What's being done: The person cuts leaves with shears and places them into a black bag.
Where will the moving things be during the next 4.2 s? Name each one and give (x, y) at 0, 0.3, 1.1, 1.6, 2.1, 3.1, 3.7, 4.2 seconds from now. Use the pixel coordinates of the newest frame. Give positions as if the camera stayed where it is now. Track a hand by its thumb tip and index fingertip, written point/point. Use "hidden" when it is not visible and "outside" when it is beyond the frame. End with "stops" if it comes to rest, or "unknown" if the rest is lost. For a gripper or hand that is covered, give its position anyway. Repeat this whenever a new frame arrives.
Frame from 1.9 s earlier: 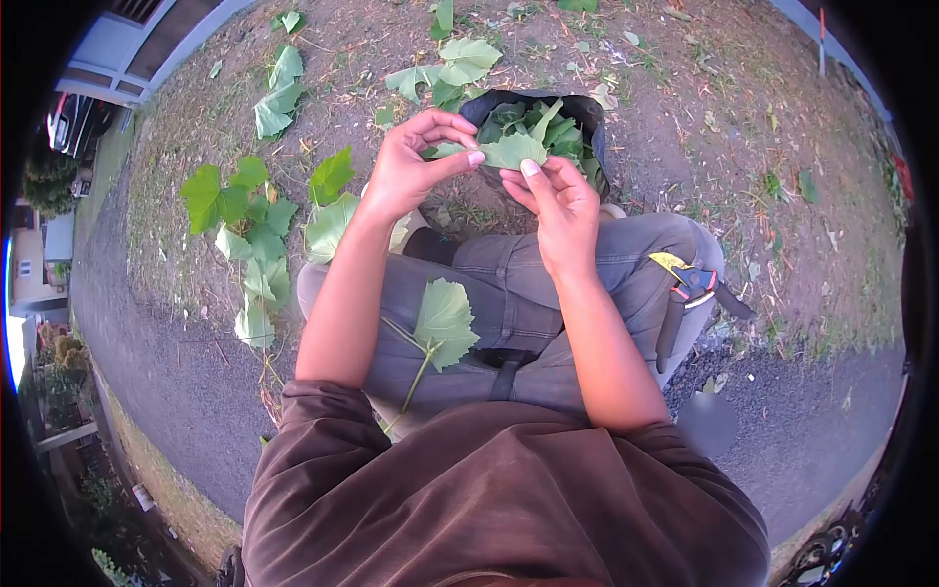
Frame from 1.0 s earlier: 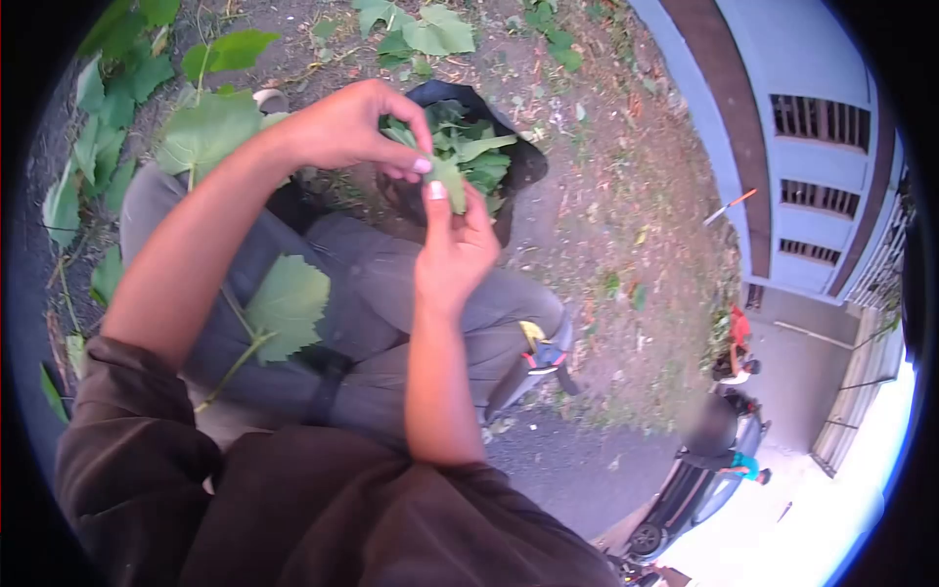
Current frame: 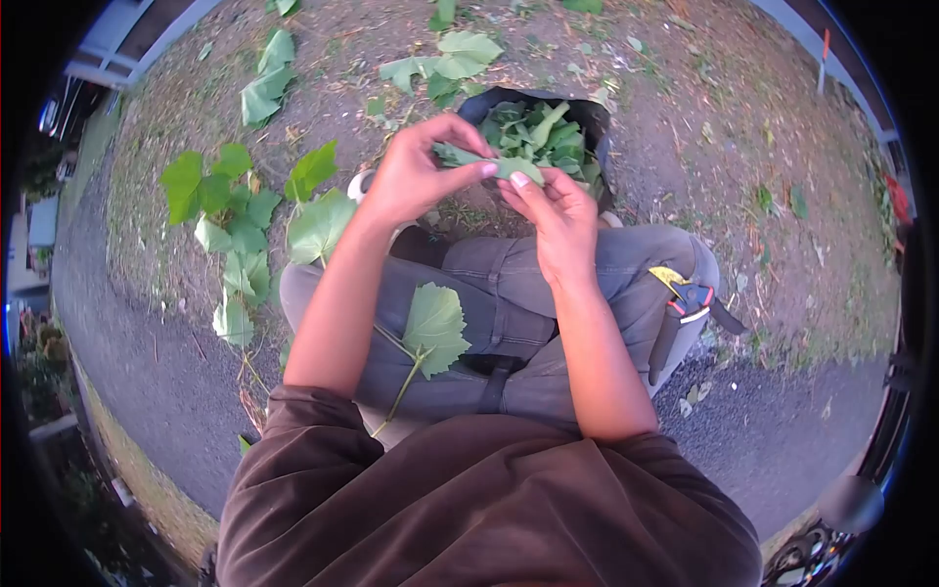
green grape leaf: (496, 164) (475, 165) (483, 158) (461, 180) (450, 194) (440, 198) (431, 190) (431, 182)
left hand: (488, 171)/(485, 146) (275, 331)/(280, 203) (457, 179)/(469, 174) (449, 178)/(465, 169) (460, 201)/(460, 184) (443, 197)/(455, 170) (461, 205)/(446, 159) (465, 198)/(462, 182)
right hand: (520, 177)/(516, 170) (507, 180)/(504, 174) (514, 182)/(514, 172) (504, 190)/(496, 180) (499, 200)/(487, 193) (494, 206)/(484, 204) (495, 203)/(490, 186) (486, 204)/(494, 180)

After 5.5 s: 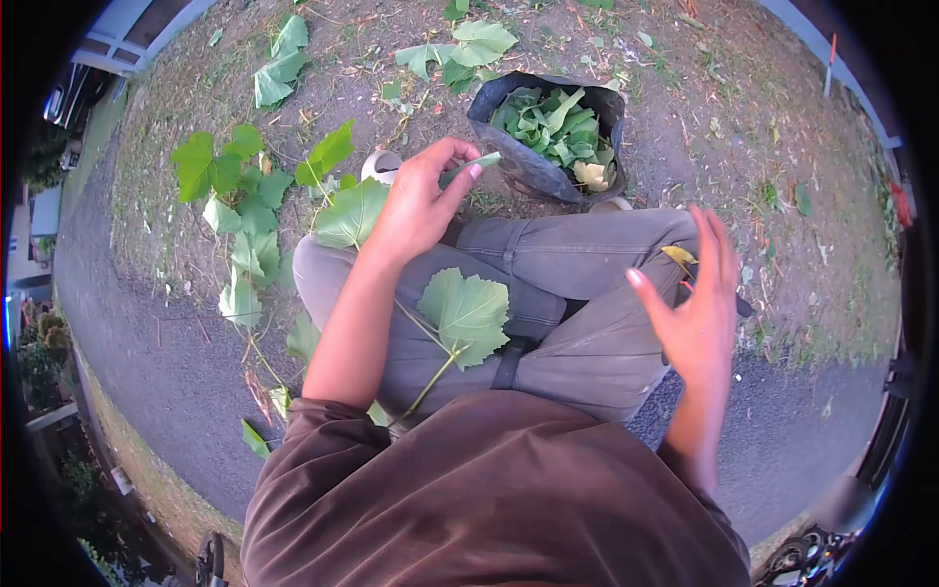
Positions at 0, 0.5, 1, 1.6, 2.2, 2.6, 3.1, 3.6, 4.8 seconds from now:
green grape leaf: (475, 164) (485, 109) (455, 90) (511, 145) (521, 138) (524, 124) (518, 140) (495, 106) (510, 141)
pruning shears with yellow blade: (690, 273) (721, 290) (546, 167) (533, 174) (551, 170) (544, 169) (547, 167) (531, 165) (539, 172)
left hand: (477, 173)/(472, 159) (481, 119)/(485, 114) (449, 99)/(452, 95) (510, 149)/(509, 143) (534, 140)/(531, 135) (521, 126)/(518, 122) (531, 142)/(531, 135) (480, 110)/(484, 100) (523, 141)/(523, 133)
right hand: (639, 279)/(687, 218) (705, 315)/(742, 260) (571, 187)/(517, 160) (512, 203)/(510, 179) (523, 178)/(523, 172) (522, 178)/(520, 165) (521, 174)/(518, 170) (509, 179)/(512, 178) (516, 183)/(519, 177)

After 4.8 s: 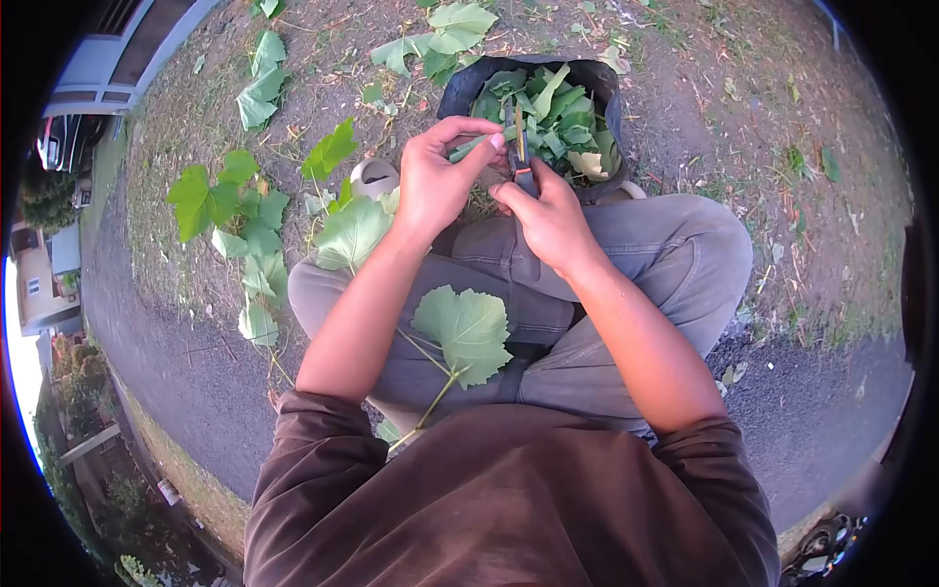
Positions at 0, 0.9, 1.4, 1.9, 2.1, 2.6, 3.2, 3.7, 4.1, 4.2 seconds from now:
green grape leaf: (481, 142) (475, 118) (499, 130) (504, 126) (473, 121) (496, 132) (502, 99) (510, 117) (515, 116) (507, 105)
pruning shears with yellow blade: (522, 172) (521, 172) (522, 171) (530, 168) (539, 158) (524, 170) (540, 149) (531, 162) (541, 156) (544, 152)
left hand: (495, 140)/(497, 129) (460, 120)/(468, 109) (489, 144)/(492, 126) (494, 139)/(500, 120) (476, 123)/(476, 107) (496, 135)/(496, 124) (496, 102)/(494, 89) (510, 117)/(508, 107) (508, 116)/(507, 106) (499, 109)/(501, 99)
right hand: (495, 189)/(502, 178) (499, 187)/(497, 175) (496, 189)/(499, 180) (498, 174)/(501, 178) (514, 161)/(510, 165) (495, 186)/(494, 170) (518, 155)/(515, 150) (507, 171)/(504, 157) (514, 158)/(513, 160) (517, 155)/(514, 156)

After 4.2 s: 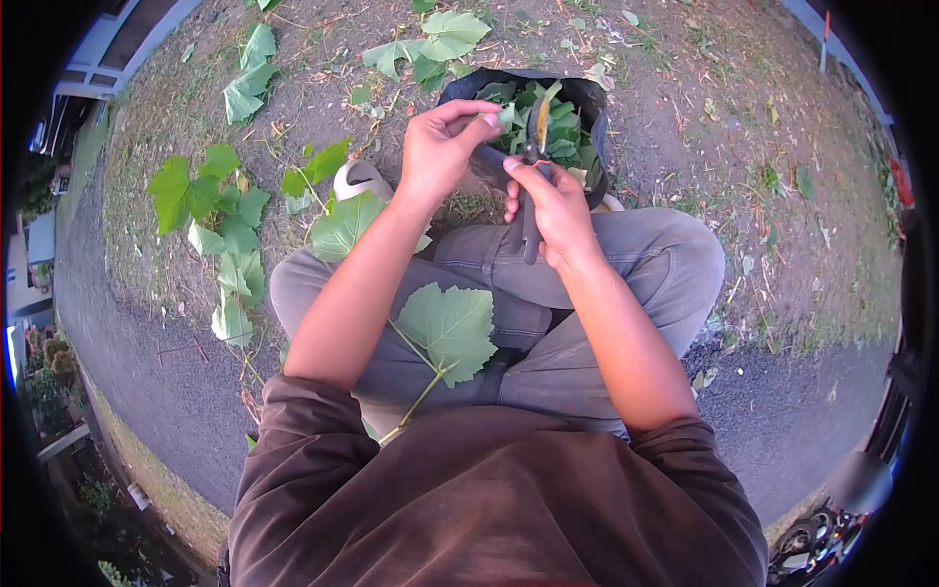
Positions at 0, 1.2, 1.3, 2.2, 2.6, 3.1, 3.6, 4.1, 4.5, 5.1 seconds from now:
pruning shears with yellow blade: (534, 163) (535, 159) (526, 164) (524, 172) (532, 164) (521, 172) (523, 171) (543, 159) (538, 163) (512, 176)
left hand: (495, 119)/(496, 110) (497, 123)/(499, 107) (491, 119)/(493, 104) (499, 136)/(506, 124) (483, 113)/(485, 102) (500, 128)/(499, 118) (499, 131)/(496, 120) (482, 122)/(486, 102) (484, 131)/(487, 120) (508, 137)/(513, 120)
right hand: (509, 165)/(505, 166) (513, 162)/(507, 164) (507, 168)/(503, 165) (497, 176)/(497, 171) (506, 166)/(505, 173) (492, 183)/(491, 173) (494, 179)/(495, 175) (563, 146)/(515, 131) (526, 161)/(498, 159) (495, 186)/(486, 182)

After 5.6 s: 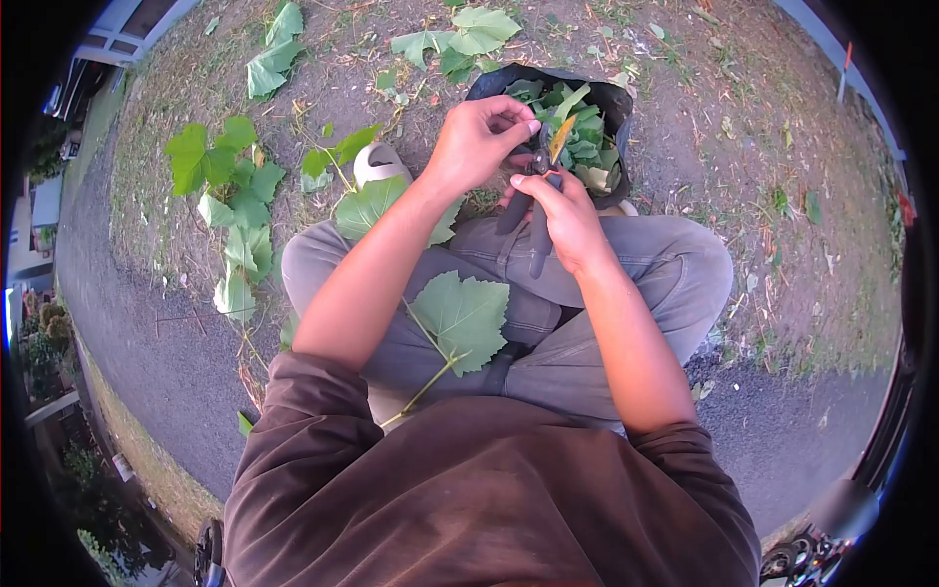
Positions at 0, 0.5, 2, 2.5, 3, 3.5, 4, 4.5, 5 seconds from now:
pruning shears with yellow blade: (541, 172) (546, 170) (536, 168) (534, 168) (548, 168) (535, 170) (533, 171) (549, 160) (577, 165)
left hand: (531, 126)/(527, 120) (534, 130)/(532, 129) (533, 112)/(540, 105) (528, 102)/(535, 85) (545, 120)/(555, 103) (542, 123)/(553, 98) (547, 117)/(550, 107) (457, 89)/(456, 77) (418, 272)/(428, 226)
right hand: (517, 177)/(514, 168) (521, 174)/(515, 172) (536, 168)/(504, 163) (531, 169)/(501, 167) (546, 164)/(515, 159) (534, 175)/(499, 166) (535, 172)/(504, 165) (564, 154)/(522, 120) (617, 154)/(551, 117)

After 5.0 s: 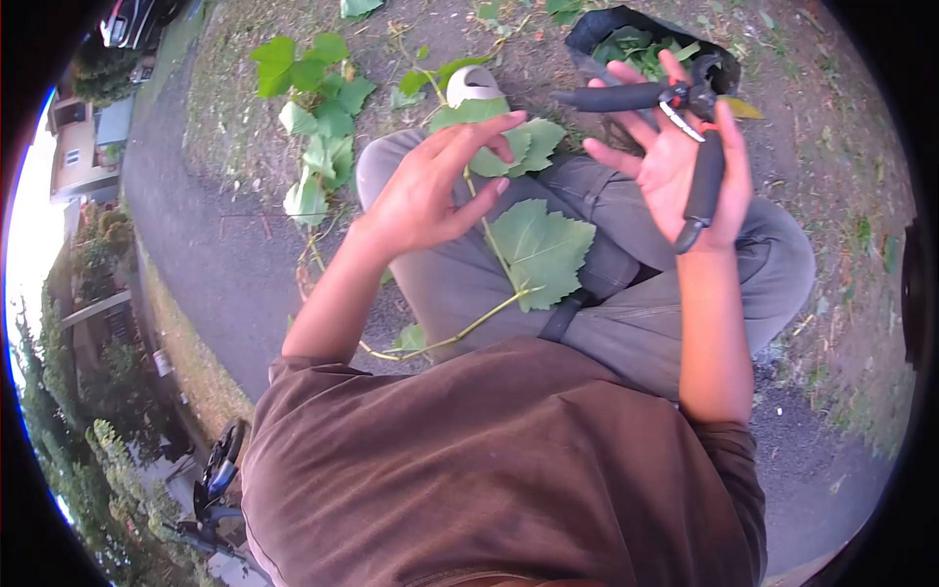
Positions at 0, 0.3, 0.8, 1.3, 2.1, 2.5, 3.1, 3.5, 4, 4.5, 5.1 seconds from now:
pruning shears with yellow blade: (687, 107) (681, 111) (534, 296) (520, 303) (533, 308) (536, 303) (535, 289) (521, 296) (511, 287) (541, 263) (586, 195)
leafy grapevine branch: (472, 154) (472, 154) (430, 141) (437, 163) (454, 155) (473, 149) (514, 147) (512, 160) (525, 151) (431, 163) (431, 163)
broad serrated grape leaf: (541, 252) (541, 252) (512, 225) (524, 236) (517, 321) (497, 316) (496, 312) (495, 330) (489, 315) (451, 299) (355, 203)
left hand: (506, 183)/(524, 135) (505, 274)/(486, 220) (461, 284)/(410, 200) (483, 307)/(420, 231) (495, 312)/(513, 300) (482, 304)/(477, 302) (469, 299)/(468, 297) (482, 319)/(479, 314) (468, 305)/(463, 302) (449, 271)/(414, 287) (334, 203)/(326, 179)
right hand: (728, 104)/(664, 54) (713, 109)/(641, 71) (532, 303)/(505, 323) (519, 307)/(505, 333) (520, 315)/(530, 342) (520, 301)/(522, 329) (514, 281)/(517, 314) (521, 296)/(504, 325) (512, 290)/(498, 309) (544, 267)/(507, 286) (595, 211)/(539, 203)

